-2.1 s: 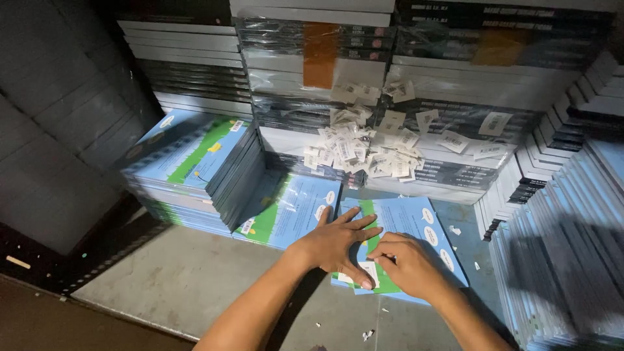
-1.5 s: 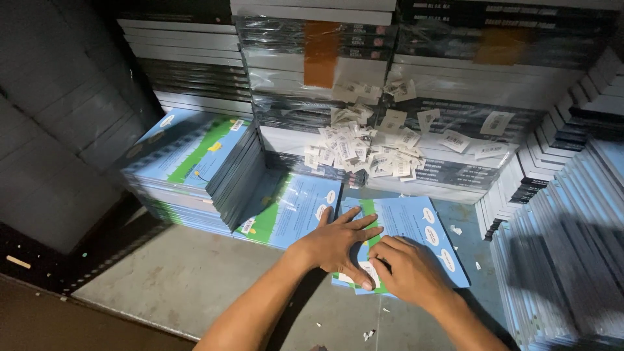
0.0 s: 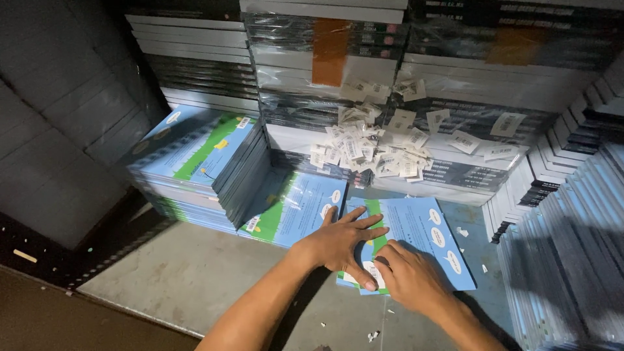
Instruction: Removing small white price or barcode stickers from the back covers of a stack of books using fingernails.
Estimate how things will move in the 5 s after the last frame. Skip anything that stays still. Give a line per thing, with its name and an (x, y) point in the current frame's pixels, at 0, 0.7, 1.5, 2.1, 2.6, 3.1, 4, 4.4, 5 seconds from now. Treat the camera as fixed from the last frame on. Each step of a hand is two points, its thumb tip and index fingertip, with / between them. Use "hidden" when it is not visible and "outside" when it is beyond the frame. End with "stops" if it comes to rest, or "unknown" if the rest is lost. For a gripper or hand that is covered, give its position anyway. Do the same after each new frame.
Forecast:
small dark scraper blade: hidden hidden (383, 265) (389, 264) (391, 262) (389, 264) (398, 267) (390, 258) (386, 261)
left hand: (373, 290)/(388, 230) (371, 291)/(388, 229) (370, 293)/(389, 229) (371, 292)/(387, 229) (370, 293)/(386, 229) (370, 294)/(387, 228) (372, 287)/(395, 226) (375, 280)/(392, 250) (370, 285)/(388, 250)
right hand: (377, 265)/(382, 264) (372, 265)/(371, 269) (375, 272)/(370, 234) (376, 267)/(383, 272) (376, 266)/(384, 271) (375, 267)/(384, 273) (384, 271)/(379, 247) (380, 260)/(385, 263) (376, 263)/(379, 265)

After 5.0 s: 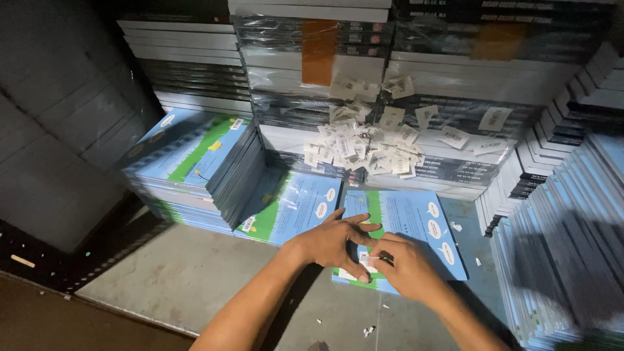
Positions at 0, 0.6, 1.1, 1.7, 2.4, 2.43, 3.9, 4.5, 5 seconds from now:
small dark scraper blade: (381, 257) (384, 257) (379, 260) (381, 263) (381, 261) (382, 262) (387, 263) (388, 265) (421, 194)
white barcode sticker: (369, 263) (369, 262) (368, 263) (368, 263) (368, 262) (369, 262) (370, 265) (375, 269) (394, 194)
right hand: (372, 260)/(375, 262) (370, 266)/(370, 250) (373, 261)/(379, 268) (370, 266)/(371, 269) (371, 268)/(365, 260) (371, 268)/(367, 262) (371, 275)/(361, 247) (371, 270)/(380, 274) (397, 194)/(401, 200)

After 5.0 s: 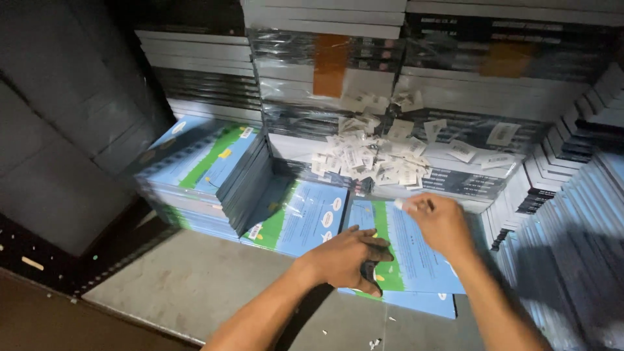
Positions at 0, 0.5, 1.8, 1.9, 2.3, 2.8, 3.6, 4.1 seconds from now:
blue and green book: (402, 246) (397, 228) (301, 218) (295, 215) stops
small dark scraper blade: (427, 205) hidden hidden hidden (393, 250) (383, 262) (385, 264) (377, 265)
white barcode sticker: (400, 204) (398, 179) (401, 207) stops
left hand: (375, 297)/(391, 258) (377, 248)/(382, 243) (310, 267)/(321, 225) (333, 270)/(338, 209) (358, 294)/(370, 237) stops
right hand: (403, 204)/(406, 210) (401, 178)/(424, 177) (391, 233)/(399, 226) (390, 233)/(400, 224) (381, 253)/(371, 251) (377, 260)/(370, 265) (380, 264)/(374, 270) (376, 261)/(368, 268)

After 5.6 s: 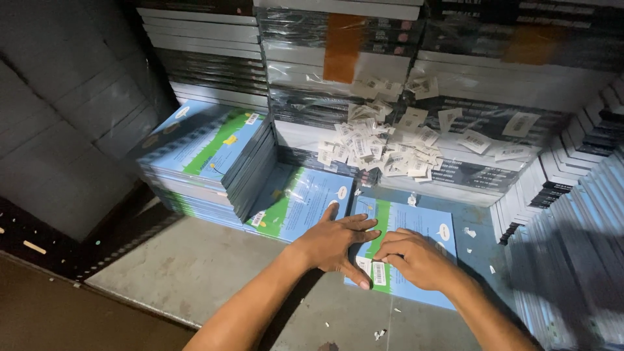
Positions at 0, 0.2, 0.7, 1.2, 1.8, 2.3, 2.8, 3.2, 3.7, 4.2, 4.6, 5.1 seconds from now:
small dark scraper blade: (384, 259) (385, 259) (386, 260) (390, 259) hidden hidden (387, 270) (389, 273) (388, 260) stops
right hand: (384, 255)/(376, 262) (385, 256)/(375, 262) (386, 257)/(377, 263) (389, 259)/(380, 264) (383, 264)/(383, 269) (383, 268)/(386, 274) (386, 273)/(386, 265) (393, 272)/(387, 276) (398, 257)/(385, 260) (393, 260)/(383, 258) (394, 269)/(387, 260) (391, 257)/(381, 262)

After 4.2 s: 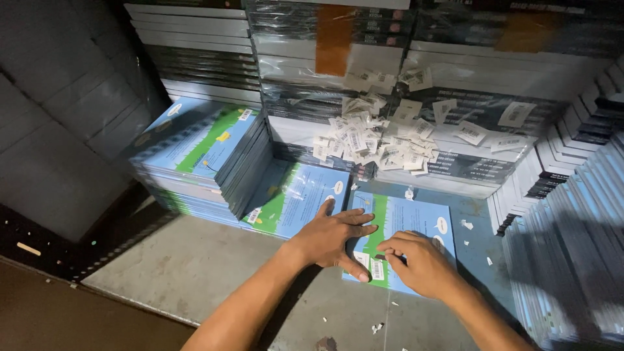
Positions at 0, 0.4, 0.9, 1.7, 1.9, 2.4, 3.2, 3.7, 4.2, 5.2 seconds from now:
torn white barcode sticker: (377, 269) (377, 269) (377, 269) (377, 269) (377, 269) (377, 269) (377, 269) (378, 269) (386, 250) (367, 254)
left hand: (365, 281)/(374, 228) (366, 282)/(373, 227) (366, 281)/(374, 227) (366, 282)/(374, 227) (365, 281)/(374, 228) (366, 282)/(374, 227) (365, 281)/(374, 227) (365, 281)/(374, 227) (368, 272)/(376, 223) (360, 247)/(365, 235)
right hand: (390, 254)/(380, 252) (391, 263)/(385, 254) (388, 251)/(378, 256) (391, 253)/(381, 260) (389, 253)/(378, 259) (385, 263)/(384, 259) (385, 261)/(390, 268) (384, 267)/(388, 275) (391, 249)/(390, 254) (382, 254)/(370, 255)

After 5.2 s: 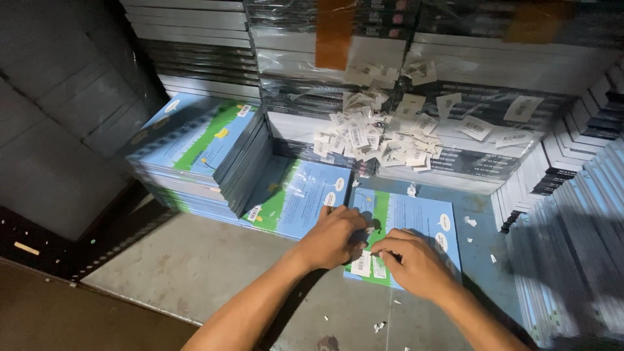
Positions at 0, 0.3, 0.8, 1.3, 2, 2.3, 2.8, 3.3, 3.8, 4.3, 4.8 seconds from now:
blue and green book: (403, 240) (403, 240) (403, 240) (403, 240) (403, 240) (403, 240) (403, 240) (407, 243) (415, 270) (410, 275) (412, 257)
blue and green book: hidden hidden hidden hidden hidden hidden hidden hidden (441, 324) (378, 333) (431, 319)
small dark scraper blade: (383, 253) (383, 255) (381, 255) (385, 257) (395, 265) (407, 242) (402, 248) (473, 205) hidden hidden hidden
torn white barcode sticker: (369, 253) (369, 253) (368, 253) (372, 258) (378, 266) (381, 243) (379, 245) (449, 199) hidden hidden hidden
left hand: (361, 245)/(366, 233) (362, 245)/(370, 229) (360, 245)/(370, 228) (357, 241)/(370, 229) (362, 246)/(373, 232) (379, 255)/(381, 250) (386, 246)/(381, 255) (382, 299)/(394, 244) (415, 328)/(396, 287) (400, 307)/(402, 257) (398, 279)/(389, 240)
right hand: (384, 252)/(372, 253) (383, 252)/(373, 255) (380, 251)/(368, 255) (376, 259)/(375, 258) (379, 262)/(380, 266) (390, 239)/(386, 241) (381, 247)/(382, 241) (458, 205)/(453, 200) (471, 205)/(462, 196) (409, 213)/(399, 208) (469, 206)/(468, 208)

